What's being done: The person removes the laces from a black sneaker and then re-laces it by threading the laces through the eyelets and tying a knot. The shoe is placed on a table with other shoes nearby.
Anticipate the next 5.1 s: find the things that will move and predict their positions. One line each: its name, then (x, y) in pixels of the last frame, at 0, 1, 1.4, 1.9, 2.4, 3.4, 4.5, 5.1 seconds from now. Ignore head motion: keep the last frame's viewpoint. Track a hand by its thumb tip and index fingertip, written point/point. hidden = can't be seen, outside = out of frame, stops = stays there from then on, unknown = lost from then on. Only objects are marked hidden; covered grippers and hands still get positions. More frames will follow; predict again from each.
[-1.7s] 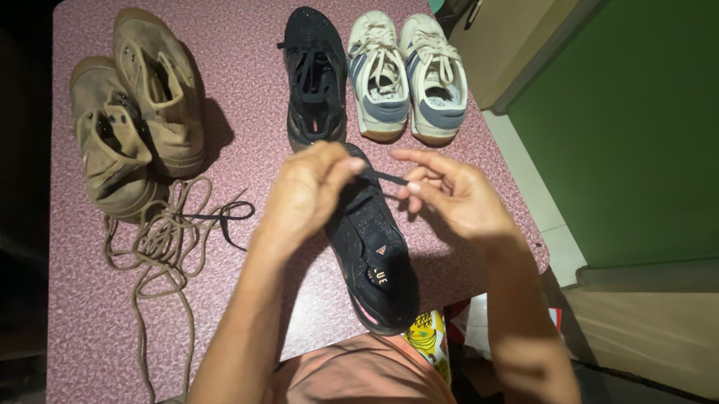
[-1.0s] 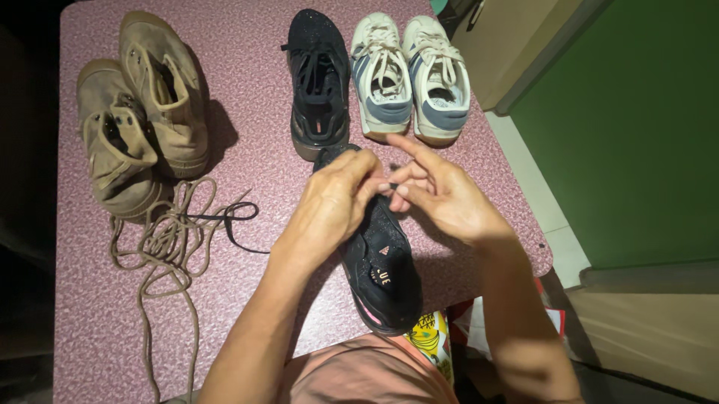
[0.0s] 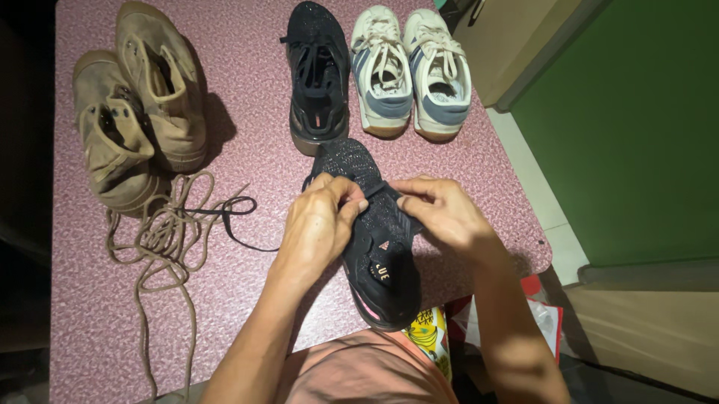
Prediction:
black shoelace: (373, 192) (386, 183) (388, 186) (388, 193) (390, 192) (368, 200) (376, 194) (387, 198)
left hand: (362, 201)/(357, 197) (385, 196)/(380, 192) (385, 196)/(378, 194) (386, 203)/(377, 189) (391, 200)/(381, 184) (322, 176)/(331, 169) (318, 179)/(338, 162) (323, 180)/(337, 167)
right hand: (399, 202)/(388, 189) (416, 194)/(397, 197) (403, 194)/(391, 192) (399, 197)/(388, 195) (399, 197)/(392, 193) (466, 193)/(466, 174) (432, 215)/(429, 218) (484, 189)/(467, 184)

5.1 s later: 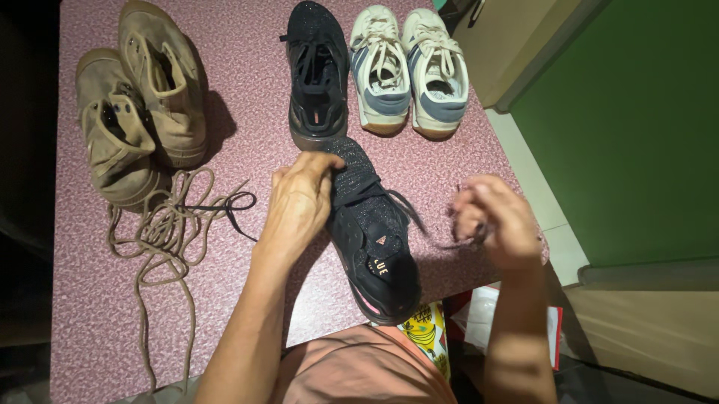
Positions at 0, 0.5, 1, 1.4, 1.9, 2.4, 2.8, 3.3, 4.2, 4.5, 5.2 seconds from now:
black shoelace: (388, 195) (371, 194) (370, 193) (367, 193) (361, 197) (361, 196) (343, 192) (345, 177) (351, 178) (349, 182) (338, 188)
left hand: (325, 176)/(339, 164) (339, 177)/(348, 168) (331, 189)/(330, 188) (322, 205)/(313, 206) (315, 222)/(307, 216) (307, 216)/(301, 216) (335, 194)/(339, 182) (294, 190)/(302, 179) (311, 193)/(317, 183) (294, 197)/(298, 190) (324, 191)/(323, 182)
right hand: (484, 186)/(468, 182) (400, 199)/(391, 189) (419, 189)/(407, 199) (414, 185)/(397, 188) (406, 193)/(400, 176) (408, 195)/(399, 180) (347, 186)/(328, 162) (395, 165)/(373, 138) (386, 160)/(374, 132) (400, 156)/(389, 135) (348, 185)/(328, 158)

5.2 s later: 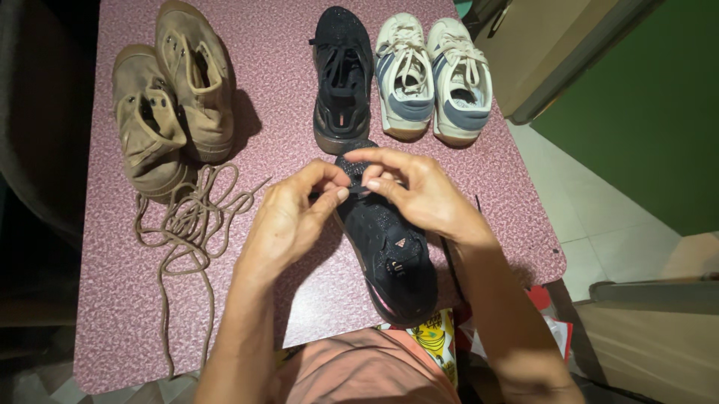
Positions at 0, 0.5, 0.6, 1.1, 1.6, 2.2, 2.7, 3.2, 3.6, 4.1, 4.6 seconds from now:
black shoelace: (357, 191) (358, 190) (359, 190) (364, 196) (365, 192) (374, 200) (382, 191) (373, 200) (378, 201) (381, 204) (367, 214)
left hand: (344, 193)/(343, 183) (341, 193)/(337, 181) (338, 196)/(336, 185) (335, 200)/(338, 191) (345, 199)/(348, 184) (348, 192)/(352, 201) (370, 195)/(369, 193) (367, 198)/(366, 194) (373, 200)/(365, 198) (366, 216)/(376, 201) (351, 226)/(354, 219)
right hand: (366, 188)/(349, 161) (376, 187)/(360, 162) (381, 184)/(364, 160) (387, 182)/(371, 162) (385, 185)/(367, 163) (400, 181)/(382, 158) (390, 181)/(373, 155) (380, 198)/(367, 168) (382, 198)/(377, 189) (393, 202)/(391, 198) (376, 214)/(379, 207)

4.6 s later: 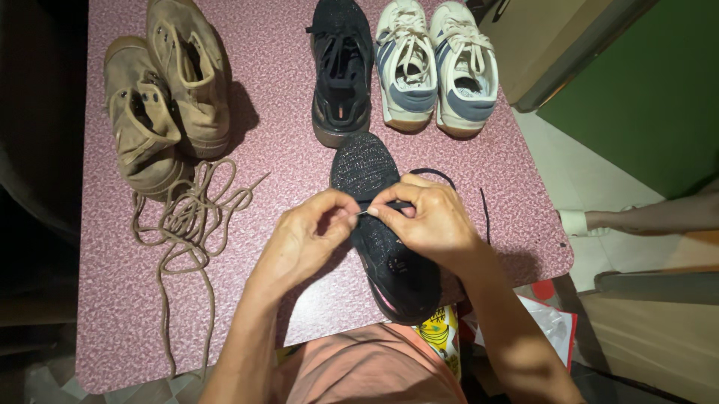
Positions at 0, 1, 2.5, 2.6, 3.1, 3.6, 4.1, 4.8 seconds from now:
black shoelace: (364, 211) (353, 211) (328, 213) (328, 221) (350, 217) (361, 208) (363, 206) (370, 208)
left hand: (348, 223)/(350, 216) (345, 229)/(347, 200) (243, 203)/(247, 185) (257, 219)/(256, 201) (340, 225)/(335, 221) (343, 215)/(334, 206) (333, 231)/(325, 231) (356, 230)/(342, 222)
right hand: (373, 212)/(376, 204) (368, 218)/(371, 211) (369, 207)/(361, 201) (370, 206)/(360, 196) (361, 217)/(358, 200) (395, 195)/(369, 176) (399, 216)/(397, 166) (416, 204)/(407, 186)

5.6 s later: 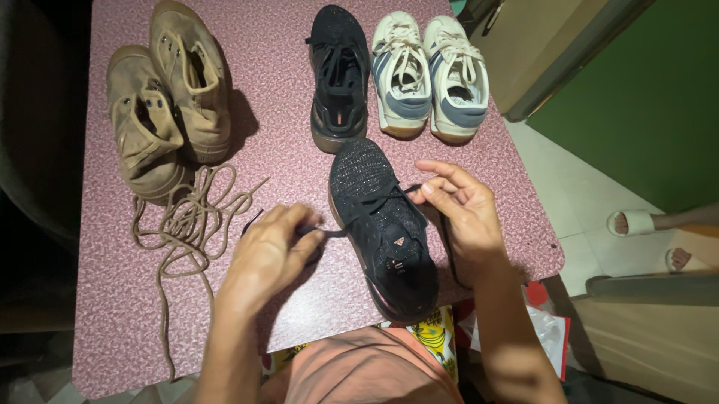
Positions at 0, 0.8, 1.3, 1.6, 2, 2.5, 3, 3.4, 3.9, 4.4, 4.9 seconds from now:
black knit sneaker: (382, 231) (382, 231) (382, 231) (382, 231) (382, 231) (382, 231) (391, 235) stops
black shoelace: (375, 204) (380, 205) (387, 202) (376, 209) (379, 219) (390, 207) (381, 203) (400, 207) (425, 192) (414, 201) (406, 195)
left hand: (319, 236)/(311, 222) (339, 232)/(330, 230) (367, 222)/(369, 210) (346, 200)/(356, 189) (339, 190)/(353, 180) (378, 193)/(385, 179) (368, 175)/(376, 163) (400, 196)/(408, 184) (390, 207)/(388, 197) (404, 193)/(401, 203) (384, 183)/(377, 180)
right hand: (430, 187)/(421, 166) (440, 188)/(431, 165) (412, 210)/(399, 186) (361, 272)/(344, 261) (347, 327)/(317, 301) (463, 225)/(459, 207) (410, 233)/(407, 178) (398, 208)/(389, 159) (531, 197)/(534, 151) (448, 218)/(430, 186) (429, 203)/(407, 184)

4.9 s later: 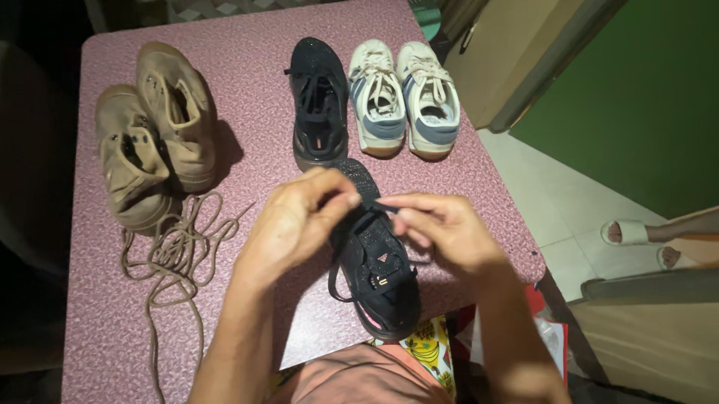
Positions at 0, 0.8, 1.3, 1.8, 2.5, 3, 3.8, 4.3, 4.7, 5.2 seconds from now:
black shoelace: (379, 209) (391, 203) (389, 203) (361, 215) (379, 216) (390, 223) (411, 228) (377, 216) (380, 217) (368, 220)
left hand: (355, 199)/(348, 196) (381, 201)/(377, 197) (378, 202)/(374, 200) (351, 201)/(352, 198) (373, 226)/(368, 219) (379, 220)/(378, 218) (385, 245)/(387, 210) (382, 262)/(363, 193) (372, 259)/(360, 201) (336, 252)/(323, 247)
right hand: (402, 215)/(381, 198) (403, 206)/(390, 164) (400, 201)/(386, 154) (386, 227)/(391, 191) (408, 228)/(393, 217) (403, 222)/(398, 219) (635, 196)/(624, 197) (400, 226)/(394, 216) (448, 210)/(430, 215) (441, 202)/(425, 214)

